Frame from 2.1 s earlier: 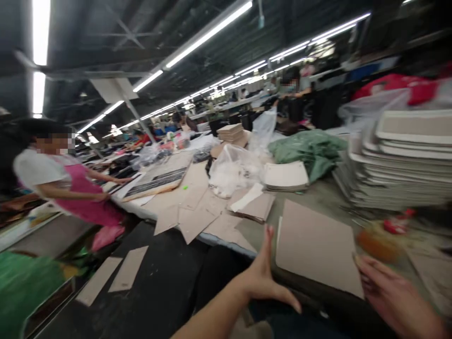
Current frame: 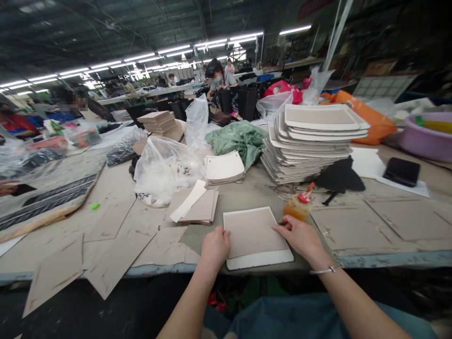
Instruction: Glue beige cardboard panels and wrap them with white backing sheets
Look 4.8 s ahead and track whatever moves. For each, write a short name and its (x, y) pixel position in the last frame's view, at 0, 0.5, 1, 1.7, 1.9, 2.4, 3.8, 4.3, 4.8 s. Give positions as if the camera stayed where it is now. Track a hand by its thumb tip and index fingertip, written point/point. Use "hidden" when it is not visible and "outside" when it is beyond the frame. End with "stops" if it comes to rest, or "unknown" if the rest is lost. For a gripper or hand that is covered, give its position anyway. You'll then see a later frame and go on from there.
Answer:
glue bottle with red nozzle: (297, 208) (297, 208) (297, 208) (297, 208) (297, 208) (297, 208) (296, 207) (284, 211) (253, 226)
left hand: (226, 232)/(225, 238) (226, 231)/(223, 236) (227, 231)/(223, 236) (227, 231)/(223, 237) (227, 231)/(223, 236) (228, 231)/(223, 235) (260, 264)/(254, 239) (260, 269)/(254, 242) (261, 267)/(251, 234)
right hand: (276, 226)/(280, 226) (275, 225)/(281, 230) (275, 224)/(283, 231) (275, 225)/(283, 232) (275, 224)/(283, 231) (275, 224)/(283, 231) (285, 213)/(307, 194) (278, 221)/(286, 199) (259, 234)/(253, 218)

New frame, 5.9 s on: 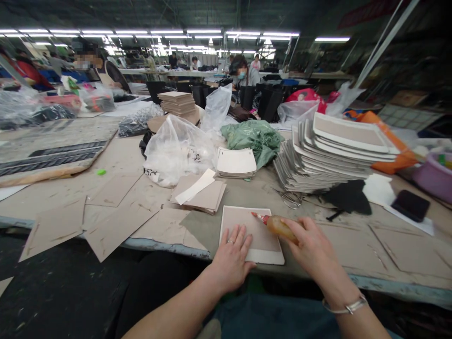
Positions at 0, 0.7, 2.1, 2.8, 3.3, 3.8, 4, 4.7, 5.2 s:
glue bottle with red nozzle: (280, 227) (271, 227) (313, 210) (305, 212) (299, 214) stops
white paper strip: (196, 187) (196, 187) (203, 182) (202, 183) (201, 182) (200, 181) (201, 181) (198, 184) (267, 241)
left hand: (257, 264)/(253, 237) (256, 264)/(253, 236) (204, 198)/(202, 193) (192, 190)/(191, 190) (193, 190)/(188, 187) (192, 190)/(190, 189) (194, 191)/(192, 190) (181, 181)/(183, 182) (254, 240)/(257, 241)
right hand: (289, 234)/(282, 221) (278, 233)/(273, 221) (299, 213)/(302, 204) unknown

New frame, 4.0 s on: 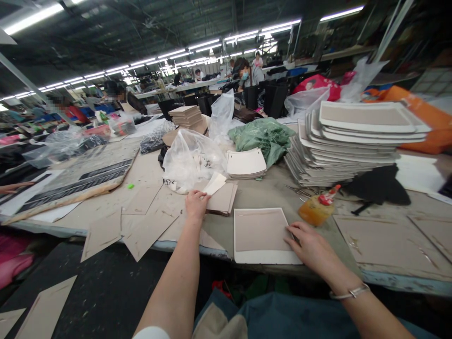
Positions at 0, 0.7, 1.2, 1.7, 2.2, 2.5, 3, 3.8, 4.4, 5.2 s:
white paper strip: (213, 186) (211, 189) (279, 237) (268, 228) (261, 214) (261, 214) (256, 214) stops
left hand: (208, 195)/(206, 194) (195, 187)/(197, 188) (267, 237)/(270, 239) (254, 229)/(256, 226) (242, 216)/(240, 207) (242, 216)/(239, 204) (253, 234)/(252, 230) (260, 256)/(255, 251) (249, 235)/(248, 233) (249, 237)/(244, 223)
right hand: (288, 237)/(286, 232) (288, 235)/(285, 229) (294, 227)/(283, 207) (277, 228)/(271, 215) (278, 214)/(276, 203) (278, 213)/(276, 202) (271, 220)/(267, 211) (251, 238)/(247, 221) (257, 235)/(252, 218) (266, 232)/(267, 216)

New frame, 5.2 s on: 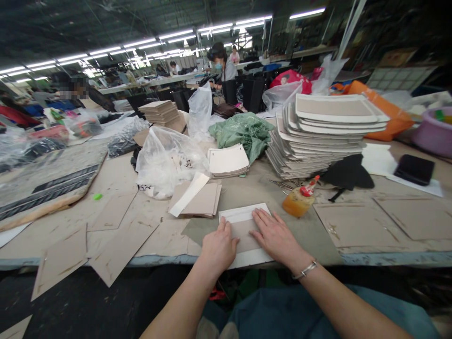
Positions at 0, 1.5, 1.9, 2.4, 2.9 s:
beige cardboard panel: (245, 234) (249, 237) (253, 239) (256, 244) (239, 222)
white backing sheet: (251, 257) (254, 260) (260, 263) (262, 270) (250, 244)
white paper strip: (242, 215) (244, 217) (247, 217) (249, 220) (225, 201)
left hand: (236, 239)/(229, 224) (225, 225)/(219, 215) (227, 217)/(228, 217) (230, 220)/(230, 218) (211, 210)/(212, 204)
right hand: (252, 231)/(252, 213) (267, 221)/(274, 199) (272, 222)/(271, 204) (276, 211)/(272, 218) (271, 225)/(268, 207)

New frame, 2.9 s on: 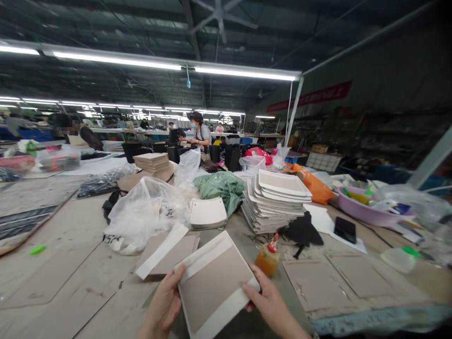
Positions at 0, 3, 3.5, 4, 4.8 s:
beige cardboard panel: (215, 282) (282, 181) stops
white backing sheet: (225, 312) (284, 190) stops
white paper strip: (203, 258) (279, 175) stops
white backing sheet: (208, 211) (231, 302) (223, 312) outside outside
beige cardboard panel: hidden outside (153, 295) (227, 301) (231, 301)
left hand: (187, 268)/(189, 261) outside/(60, 301) outside/(146, 265) outside/(242, 304) (189, 310)/(189, 314)
right hand: (245, 285)/(243, 264) (250, 320)/(250, 292) (246, 307)/(243, 299) (247, 317)/(241, 313) (263, 301)/(262, 295)

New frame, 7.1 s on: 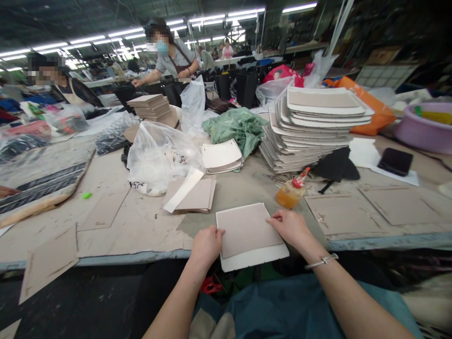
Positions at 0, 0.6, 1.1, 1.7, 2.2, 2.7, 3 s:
left hand: (221, 230)/(218, 239) (220, 231)/(217, 237) (220, 230)/(216, 237) (220, 230)/(216, 237) (221, 230)/(217, 236) (249, 237)/(247, 221) (271, 251)/(257, 221)

